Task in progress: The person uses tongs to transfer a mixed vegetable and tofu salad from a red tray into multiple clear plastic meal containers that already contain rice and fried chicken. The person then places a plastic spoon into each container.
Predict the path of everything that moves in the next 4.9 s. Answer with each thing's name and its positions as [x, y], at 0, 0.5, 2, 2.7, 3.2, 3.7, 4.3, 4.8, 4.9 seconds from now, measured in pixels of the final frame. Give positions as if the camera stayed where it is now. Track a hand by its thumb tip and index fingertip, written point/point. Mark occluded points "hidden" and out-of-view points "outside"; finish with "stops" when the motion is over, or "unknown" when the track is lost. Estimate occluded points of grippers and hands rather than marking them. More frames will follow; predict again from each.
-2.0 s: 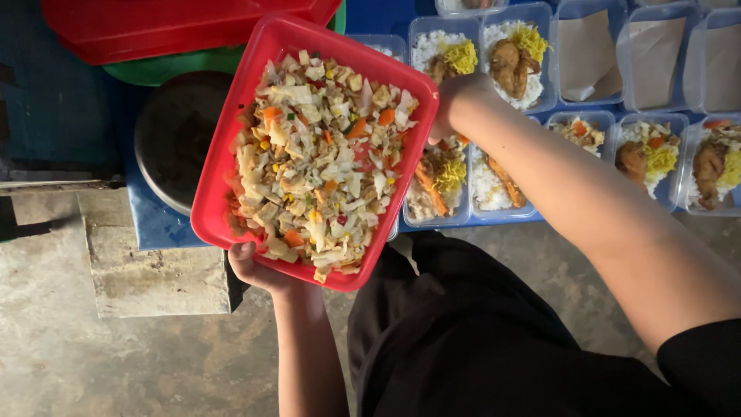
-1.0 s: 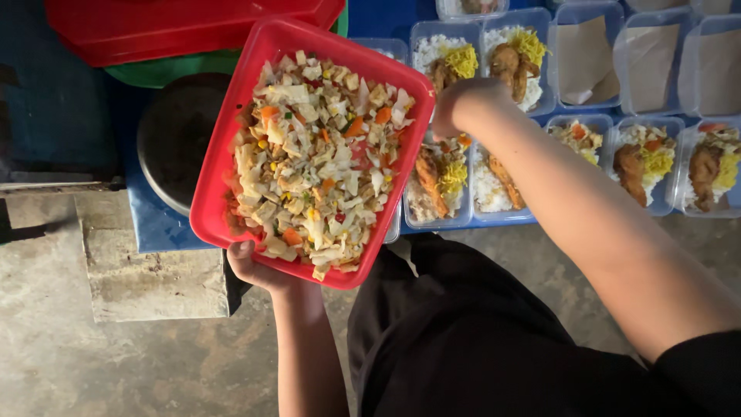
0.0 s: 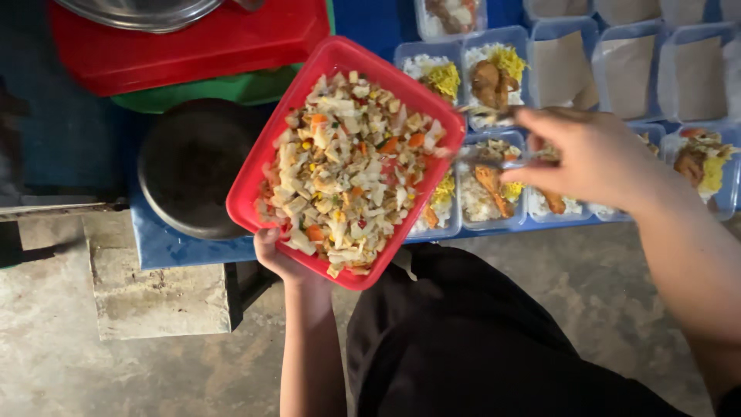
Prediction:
red tray of vegetable and tofu salad: [345, 162] [389, 181] [193, 183] [203, 187] [206, 187] [234, 188] [243, 190] [175, 193] [177, 191]
metal tongs: [509, 137] [419, 162] [409, 167] [400, 184] [385, 180] [349, 183] [327, 184] [380, 185] [384, 186]
left hand: [273, 229]/[288, 178] [320, 244]/[335, 193] [114, 272]/[128, 211] [109, 270]/[126, 217] [114, 269]/[129, 214] [142, 264]/[164, 205] [156, 263]/[183, 207] [97, 280]/[118, 220] [94, 284]/[109, 227]
right hand: [509, 181]/[518, 118] [436, 199]/[462, 148] [415, 199]/[448, 193] [406, 207]/[420, 176] [397, 202]/[409, 168] [364, 220]/[367, 155] [342, 208]/[352, 166] [393, 209]/[403, 182] [390, 205]/[402, 182]

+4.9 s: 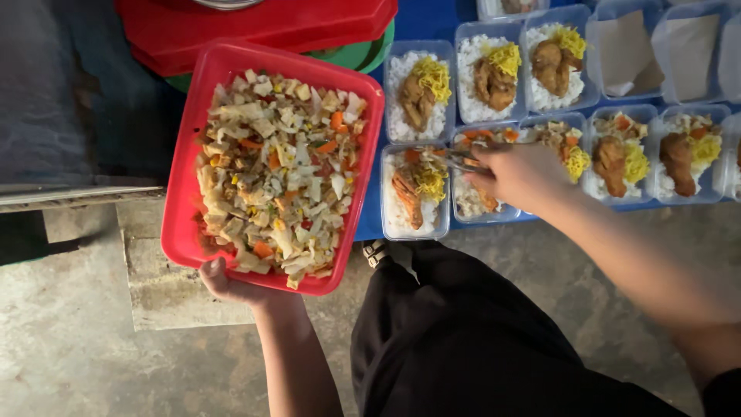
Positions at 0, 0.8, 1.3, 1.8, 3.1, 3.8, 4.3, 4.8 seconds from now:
red tray of vegetable and tofu salad: [273, 167] [281, 166] [321, 169] [325, 169] [311, 168] [276, 175] [292, 162] [334, 156]
metal tongs: [460, 160] [446, 151] [425, 154] [415, 149] [409, 154] [460, 136] [461, 155] [521, 113]
left hand: [212, 258]/[209, 205] [221, 254]/[219, 200] [259, 253]/[261, 203] [259, 249]/[264, 199] [250, 257]/[251, 196] [224, 257]/[224, 204] [236, 247]/[232, 196] [269, 232]/[277, 173]
right hand: [468, 178]/[477, 155] [458, 170]/[469, 128] [444, 181]/[466, 136] [432, 176]/[466, 151] [428, 177]/[453, 155] [473, 165]/[495, 162] [473, 173]/[489, 149] [530, 160]/[545, 98]

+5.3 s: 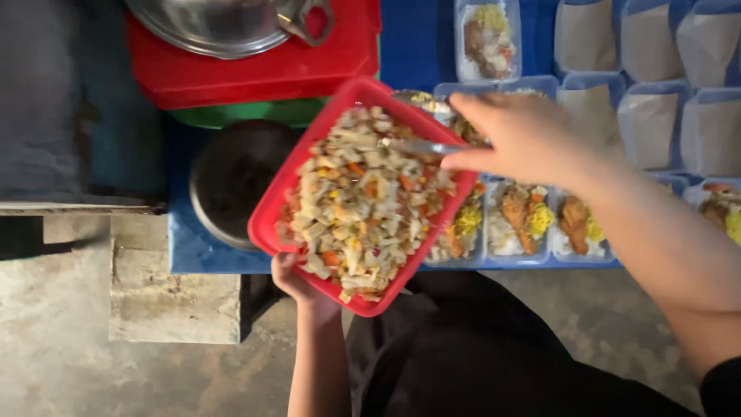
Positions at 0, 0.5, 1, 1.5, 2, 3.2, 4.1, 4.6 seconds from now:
red tray of vegetable and tofu salad: [364, 196] [329, 175] [286, 141] [303, 155] [322, 163] [259, 156] [261, 160] [265, 160]
metal tongs: [426, 127] [410, 151] [414, 95] [415, 134] [380, 159] [447, 161] [435, 153] [434, 169]
left hand: [290, 254]/[311, 206] [270, 253]/[266, 198] [213, 226]/[221, 165] [224, 224]/[240, 168] [236, 229]/[263, 175] [191, 238]/[203, 184] stops
right hand: [442, 167]/[452, 94] [431, 183]/[427, 124] [431, 123]/[427, 70] [447, 192]/[444, 113] [380, 198]/[406, 137] [456, 188]/[459, 163] [436, 174]/[446, 166] [433, 187]/[444, 172]

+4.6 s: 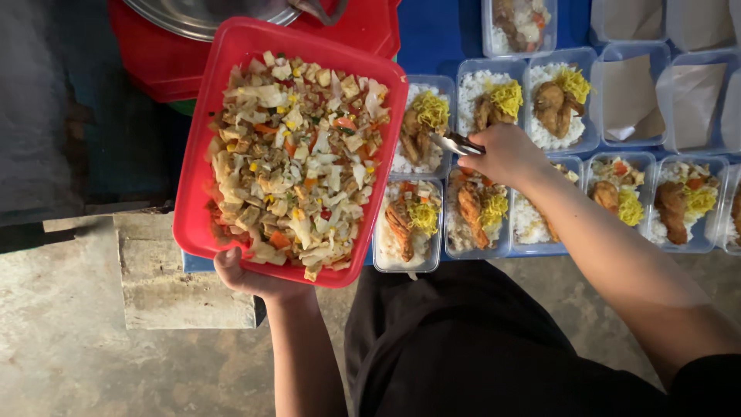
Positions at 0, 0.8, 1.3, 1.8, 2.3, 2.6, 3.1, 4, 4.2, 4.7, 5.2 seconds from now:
red tray of vegetable and tofu salad: [291, 152] [298, 149] [300, 148] [300, 150] [303, 150] [302, 150] [300, 152] [350, 155] [347, 155] [347, 154] [300, 153]
metal tongs: [459, 144] [444, 141] [449, 137] [440, 139] [453, 145] [449, 147] [451, 139] [439, 153] [456, 142] [444, 141] [484, 126]
left hand: [228, 247]/[230, 187] [235, 241]/[235, 186] [236, 242]/[235, 186] [238, 242]/[238, 185] [239, 240]/[239, 184] [238, 243]/[239, 183] [236, 245]/[236, 187] [279, 241]/[288, 180] [278, 240]/[285, 179] [276, 239]/[285, 180] [243, 241]/[250, 183]
right hand: [460, 164]/[469, 147] [452, 160]/[477, 153] [468, 148]/[462, 128] [465, 140]/[466, 131] [469, 163]/[487, 150] [457, 163]/[478, 160] [487, 142]/[487, 138] [464, 177]/[456, 131] [474, 176]/[476, 111] [462, 169]/[464, 120] [494, 155]/[496, 106]

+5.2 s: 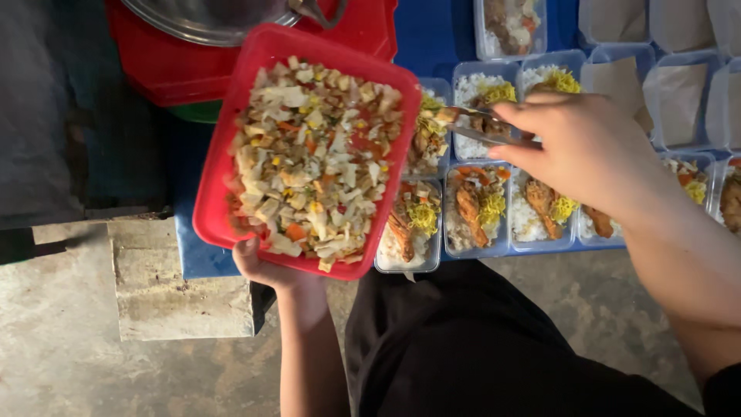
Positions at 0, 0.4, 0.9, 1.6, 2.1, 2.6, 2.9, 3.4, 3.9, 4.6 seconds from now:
red tray of vegetable and tofu salad: [307, 151] [298, 149] [305, 148] [306, 146] [302, 143] [302, 147] [305, 146] [304, 145] [321, 151] [387, 158]
metal tongs: [486, 127] [463, 146] [467, 147] [470, 143] [462, 149] [460, 149] [459, 148] [457, 148] [522, 133] [441, 174]
left hand: [249, 235]/[255, 179] [237, 239]/[240, 184] [239, 236]/[244, 182] [244, 235]/[245, 181] [239, 236]/[242, 182] [241, 239]/[240, 181] [242, 236]/[242, 181] [241, 235]/[242, 179] [255, 233]/[260, 174] [309, 226]/[325, 172]
right hand: [496, 155]/[498, 108] [474, 162]/[476, 131] [475, 169]/[478, 131] [475, 163]/[484, 125] [468, 167]/[468, 136] [444, 157]/[439, 147] [442, 159]/[432, 141] [491, 155]/[483, 139] [510, 156]/[521, 113] [473, 198]/[460, 149]

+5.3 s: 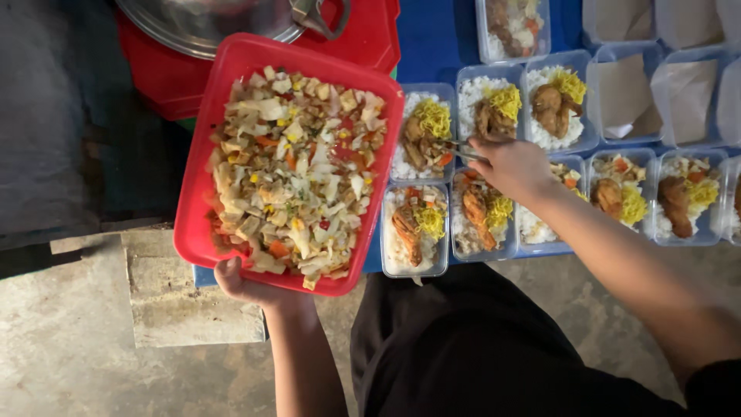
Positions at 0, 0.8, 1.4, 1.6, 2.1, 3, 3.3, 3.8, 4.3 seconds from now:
red tray of vegetable and tofu salad: [289, 164] [332, 154] [480, 174] [498, 173] [528, 180] [413, 133] [413, 131] [428, 123] [447, 123]
metal tongs: [463, 151] [527, 116] [567, 159] [591, 148] [569, 126] [538, 45] [543, 60] [549, 79] [553, 78]
left hand: [230, 255]/[232, 196] [264, 232]/[272, 174] [410, 233]/[415, 183] [440, 243]/[437, 192] [461, 255]/[453, 198] [348, 251]/[328, 174] [351, 255]/[331, 182] [373, 235]/[350, 163] [387, 220]/[371, 154]
right hand: [468, 163]/[471, 137] [525, 152]/[536, 128] [603, 185]/[570, 122] [625, 182]/[591, 103] [606, 161]/[577, 76] [569, 72]/outside [563, 89]/[540, 22] [577, 103]/[558, 43] [582, 103]/[562, 43]

